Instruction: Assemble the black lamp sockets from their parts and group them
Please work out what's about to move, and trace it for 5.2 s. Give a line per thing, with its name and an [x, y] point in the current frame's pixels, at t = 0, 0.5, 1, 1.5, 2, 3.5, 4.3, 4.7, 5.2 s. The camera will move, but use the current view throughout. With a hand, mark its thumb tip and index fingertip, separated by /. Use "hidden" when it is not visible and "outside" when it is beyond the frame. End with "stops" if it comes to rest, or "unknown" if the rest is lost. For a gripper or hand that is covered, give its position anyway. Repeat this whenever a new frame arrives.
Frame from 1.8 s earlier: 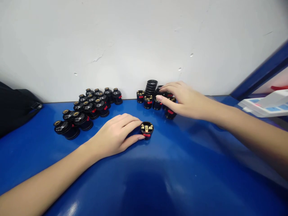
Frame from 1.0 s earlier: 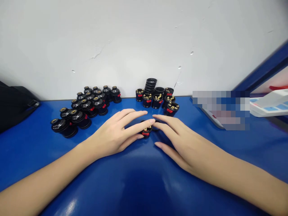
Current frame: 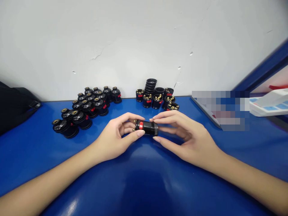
left hand: [145, 131]/[145, 122] [151, 123]/[141, 138] [148, 129]/[144, 127] [141, 134]/[147, 127] [142, 131]/[145, 123] [142, 136]/[145, 124] [142, 135]/[147, 123] [141, 131]/[146, 118] [143, 131]/[145, 114]
right hand: [158, 139]/[155, 126] [161, 138]/[157, 138] [157, 139]/[153, 125] stops

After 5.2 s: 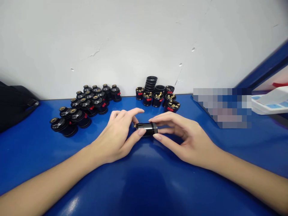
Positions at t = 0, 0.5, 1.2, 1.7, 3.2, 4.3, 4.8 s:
left hand: [142, 130]/[145, 112] [144, 137]/[143, 109] [142, 132]/[143, 108] [146, 138]/[144, 109] [143, 136]/[145, 115] [142, 135]/[144, 115] [140, 130]/[145, 115]

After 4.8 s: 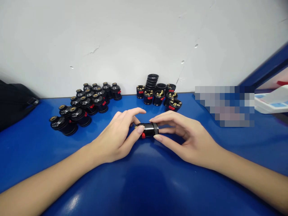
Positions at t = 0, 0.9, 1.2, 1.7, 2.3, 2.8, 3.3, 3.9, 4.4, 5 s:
black socket body with red switch: [146, 130] [147, 128] [146, 129] [146, 129] [146, 130] [152, 128] [151, 129] [151, 129] [152, 129] [154, 125]
black threaded ring: [156, 129] [157, 127] [156, 128] [156, 130] [156, 130] [151, 135] [149, 136] [149, 136] [149, 136] [153, 132]
black domed socket cap: [153, 77] [153, 77] [153, 77] [153, 77] [153, 77] [153, 77] [153, 77] [153, 77] [136, 113] [140, 126]
left hand: [141, 128]/[146, 113] [144, 135]/[145, 113] [144, 132]/[145, 113] [145, 137]/[139, 122] [145, 137]/[131, 133] [142, 132]/[139, 116] [136, 94]/[141, 86] [148, 77]/[152, 80] [133, 115]/[136, 117] [139, 134]/[139, 133]
right hand: [156, 137]/[151, 124] [157, 135]/[152, 123] [157, 136]/[152, 124] [156, 137]/[152, 124] [155, 137]/[152, 125] [153, 139]/[152, 118] [151, 139]/[151, 122] [153, 137]/[150, 122] [154, 136]/[148, 120] [155, 134]/[151, 123]

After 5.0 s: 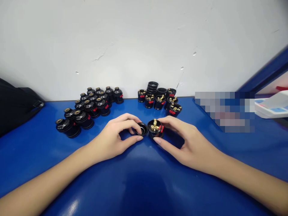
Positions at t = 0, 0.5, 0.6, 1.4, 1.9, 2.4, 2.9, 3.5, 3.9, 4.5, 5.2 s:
black socket body with red switch: [155, 128] [154, 130] [154, 130] [154, 131] [153, 133] [152, 133] [152, 133] [153, 134] [153, 133] [151, 132] [122, 110]
black threaded ring: [154, 136] [164, 132] [164, 132] [162, 131] [161, 133] [160, 132] [160, 132] [161, 133] [161, 132] [157, 133] [134, 118]
black domed socket cap: [142, 129] [143, 130] [143, 130] [141, 131] [142, 133] [141, 133] [141, 133] [141, 133] [141, 133] [146, 131] [122, 104]
left hand: [141, 137]/[141, 136] [146, 135]/[146, 125] [146, 133]/[147, 126] [147, 140]/[149, 127] [144, 134]/[147, 118] [148, 144]/[151, 124] [145, 141]/[151, 124] [147, 143]/[147, 125] [145, 141]/[143, 131] [145, 140]/[153, 124] [135, 125]/[140, 114]
right hand: [156, 137]/[153, 126] [159, 134]/[152, 124] [160, 135]/[153, 124] [157, 138]/[155, 126] [156, 140]/[154, 128] [155, 141]/[155, 128] [155, 142]/[154, 129] [155, 142]/[155, 129] [155, 141]/[155, 129] [156, 139]/[151, 128] [157, 139]/[152, 136]

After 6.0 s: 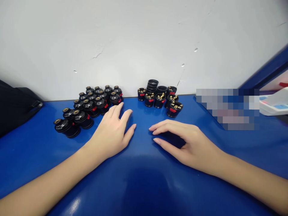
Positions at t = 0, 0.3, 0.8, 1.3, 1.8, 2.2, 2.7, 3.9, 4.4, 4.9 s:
black socket body with red switch: [160, 100] [160, 100] [160, 100] [160, 100] [159, 100] [149, 117] [144, 119] [144, 121] [143, 123] [143, 123]
black threaded ring: [162, 89] [162, 89] [162, 89] [162, 89] [162, 89] [162, 89] [160, 89] [155, 124] stops
left hand: [134, 125]/[131, 113] [134, 124]/[129, 113] [134, 125]/[130, 113] [135, 126]/[132, 113] [135, 126]/[132, 112] [146, 139]/[138, 112] [143, 133]/[145, 112] [142, 131]/[146, 109] [140, 130]/[149, 119] [140, 130]/[144, 117]
right hand: [158, 138]/[153, 136] [158, 138]/[153, 137] [158, 140]/[152, 137] [160, 143]/[150, 137] [157, 119]/[159, 97] [154, 139]/[147, 116] [156, 97]/[159, 97] [158, 134]/[153, 124] [156, 132]/[152, 123] [158, 131]/[154, 120]

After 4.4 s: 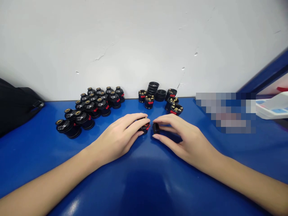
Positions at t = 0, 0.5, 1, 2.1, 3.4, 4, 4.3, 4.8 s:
black socket body with red switch: [144, 125] [144, 125] [148, 131] stops
black threaded ring: [156, 128] [157, 127] [160, 133] stops
left hand: [141, 132]/[150, 121] [141, 131]/[144, 119] [152, 130]/[147, 128] [151, 146]/[148, 117] [147, 140]/[151, 127] [146, 139]/[145, 115] [150, 142]/[147, 113] [145, 135]/[147, 120]

